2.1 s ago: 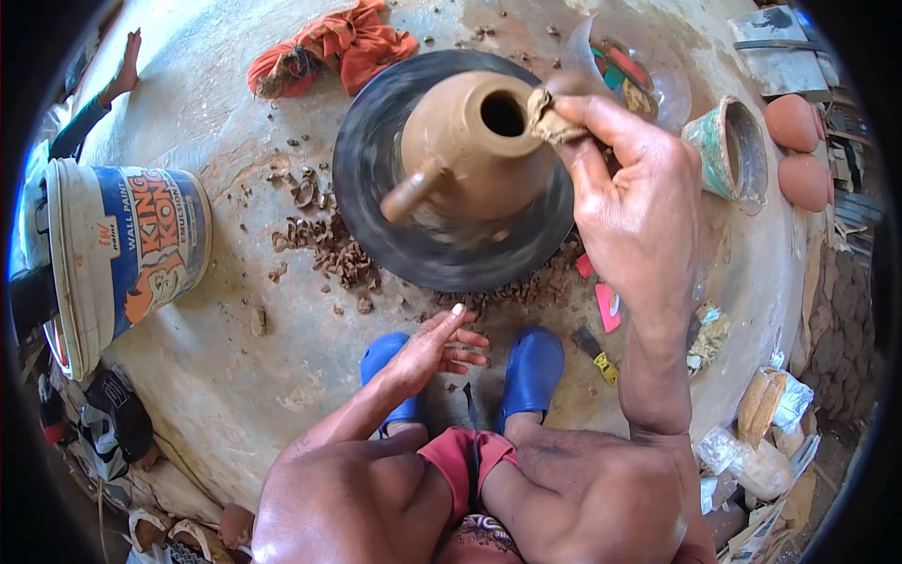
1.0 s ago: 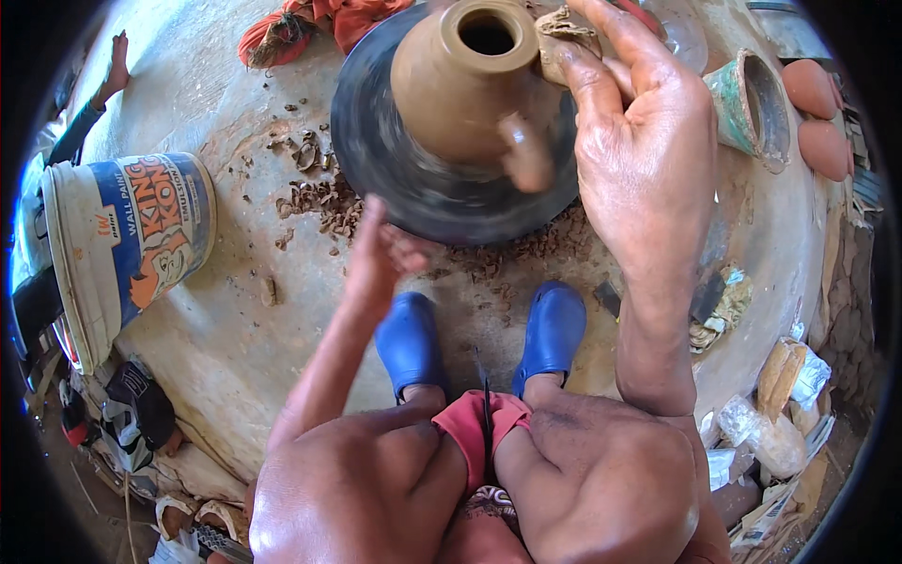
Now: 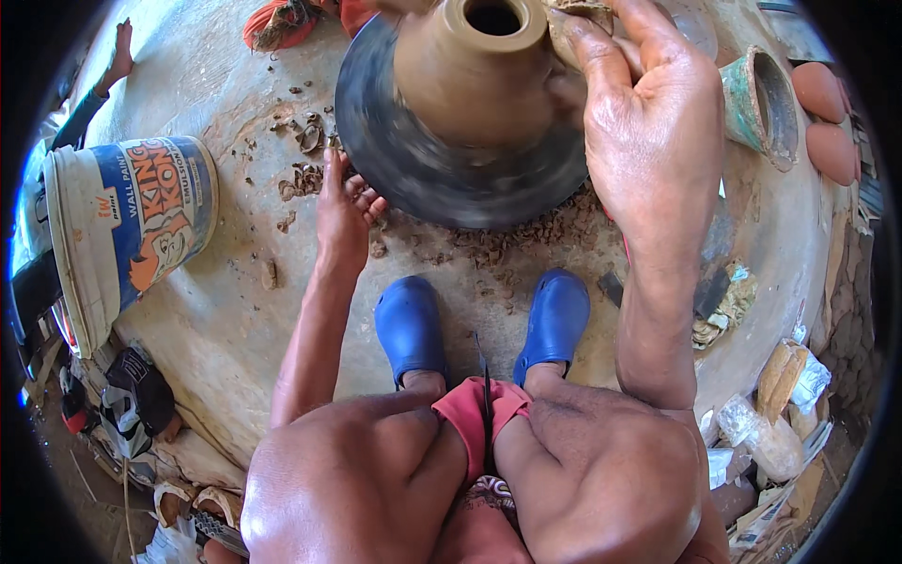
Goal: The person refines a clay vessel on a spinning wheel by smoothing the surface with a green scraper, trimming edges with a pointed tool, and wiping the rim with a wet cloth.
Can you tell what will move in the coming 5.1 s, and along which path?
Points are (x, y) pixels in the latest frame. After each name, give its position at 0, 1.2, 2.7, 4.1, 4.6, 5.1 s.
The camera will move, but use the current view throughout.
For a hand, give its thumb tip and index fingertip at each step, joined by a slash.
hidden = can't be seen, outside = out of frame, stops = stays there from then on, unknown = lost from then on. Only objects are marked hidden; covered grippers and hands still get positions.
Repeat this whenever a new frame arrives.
brown clay jug with handle and spout: (476, 68) (489, 67) (450, 71) (480, 65) stops
round black pottery wheel: (464, 109) (460, 112) (438, 111) (458, 109) stops
small clay-stained wet cloth: (578, 28) (584, 43) (662, 235) stops
left hand: (352, 156)/(387, 165) (358, 146)/(364, 144) (299, 161)/(308, 154) (342, 147)/(328, 149) (343, 146)/(341, 150) (340, 138)/(332, 139)
right hand: (595, 22)/outside (620, 38)/outside (745, 98)/(744, 102) (531, 18)/outside (535, 16)/outside (563, 81)/(549, 38)

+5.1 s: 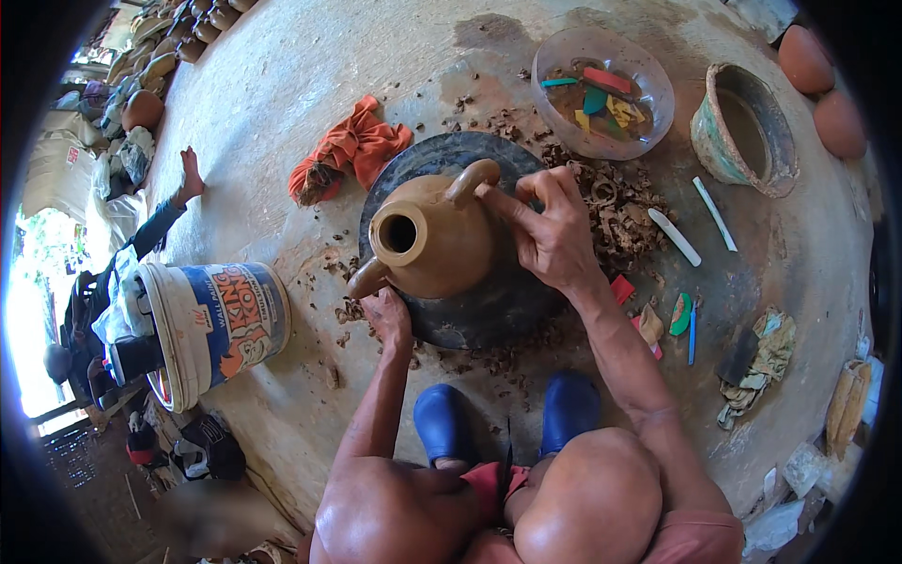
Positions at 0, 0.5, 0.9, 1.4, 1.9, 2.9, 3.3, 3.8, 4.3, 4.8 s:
left hand: (379, 275)/(376, 273) (381, 269)/(373, 276) (377, 268)/(368, 274) (380, 273)/(375, 274) (382, 271)/(373, 274) (369, 241)/(366, 236) (371, 239)/(367, 234) (371, 246)/(366, 242) (377, 250)/(370, 247) (375, 261)/(374, 257)
right hand: (514, 217)/(481, 193) (511, 222)/(476, 194) (518, 208)/(513, 187) (509, 199)/(511, 186) (497, 221)/(493, 197) (502, 233)/(497, 214) (496, 239)/(493, 206) (520, 225)/(535, 207) (511, 180)/(513, 172) (530, 181)/(534, 179)

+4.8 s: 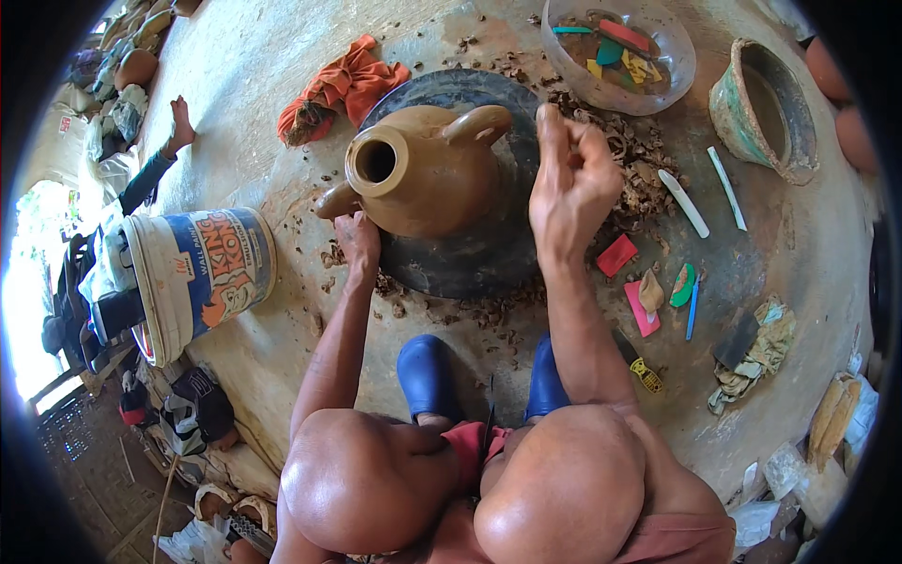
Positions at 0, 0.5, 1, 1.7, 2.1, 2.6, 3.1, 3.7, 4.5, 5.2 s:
right hand: (535, 120)/(540, 118) (490, 166)/(484, 143) (502, 133)/(496, 97) (487, 138)/(494, 130) (509, 145)/(514, 137) (493, 132)/(491, 96) (505, 144)/(506, 133) (461, 122)/(496, 102) (472, 198)/(448, 142) (469, 198)/(443, 139)

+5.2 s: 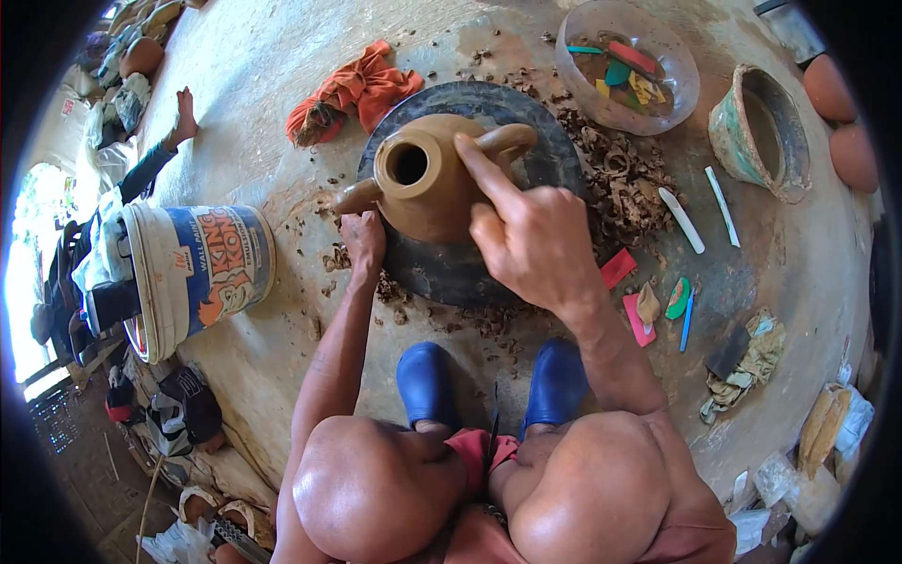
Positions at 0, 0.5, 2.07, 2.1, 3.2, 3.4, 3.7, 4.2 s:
left hand: (365, 199)/(364, 193) (365, 195)/(364, 190) (364, 200)/(364, 194) (365, 200)/(364, 194) (365, 191)/(361, 185) (365, 189)/(359, 183) (366, 191)/(363, 185) (345, 129)/(325, 126)
right hand: (487, 205)/(465, 146) (473, 147)/(519, 112) (517, 186)/(513, 158) (511, 189)/(507, 159) (520, 159)/(524, 143) (531, 169)/(534, 154) (506, 191)/(514, 170) (592, 196)/(608, 204)

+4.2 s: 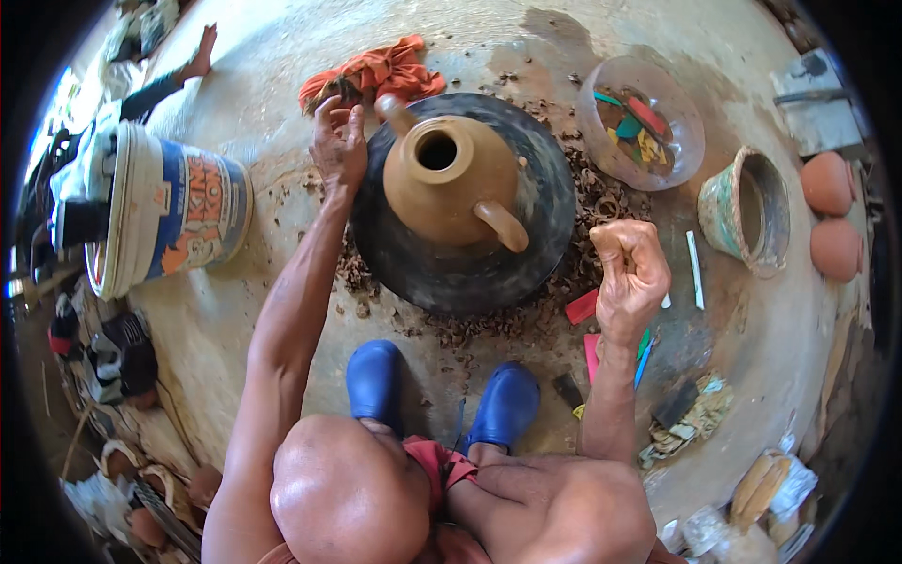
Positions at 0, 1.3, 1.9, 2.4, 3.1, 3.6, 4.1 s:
round black pottery wheel: (462, 204) (445, 211) (457, 211) (457, 211) (451, 211) (440, 217) (440, 217)
left hand: (360, 114)/(341, 106) (382, 201)/(346, 181) (379, 214)/(342, 195) (378, 213)/(338, 194) (369, 171)/(337, 150) (378, 153)/(354, 136) (372, 160)/(349, 143)
right hand: (586, 232)/(599, 243) (453, 283)/(457, 229) (453, 235)/(516, 160) (443, 241)/(507, 170) (539, 230)/(545, 251) (392, 269)/(412, 206) (387, 266)/(402, 207)

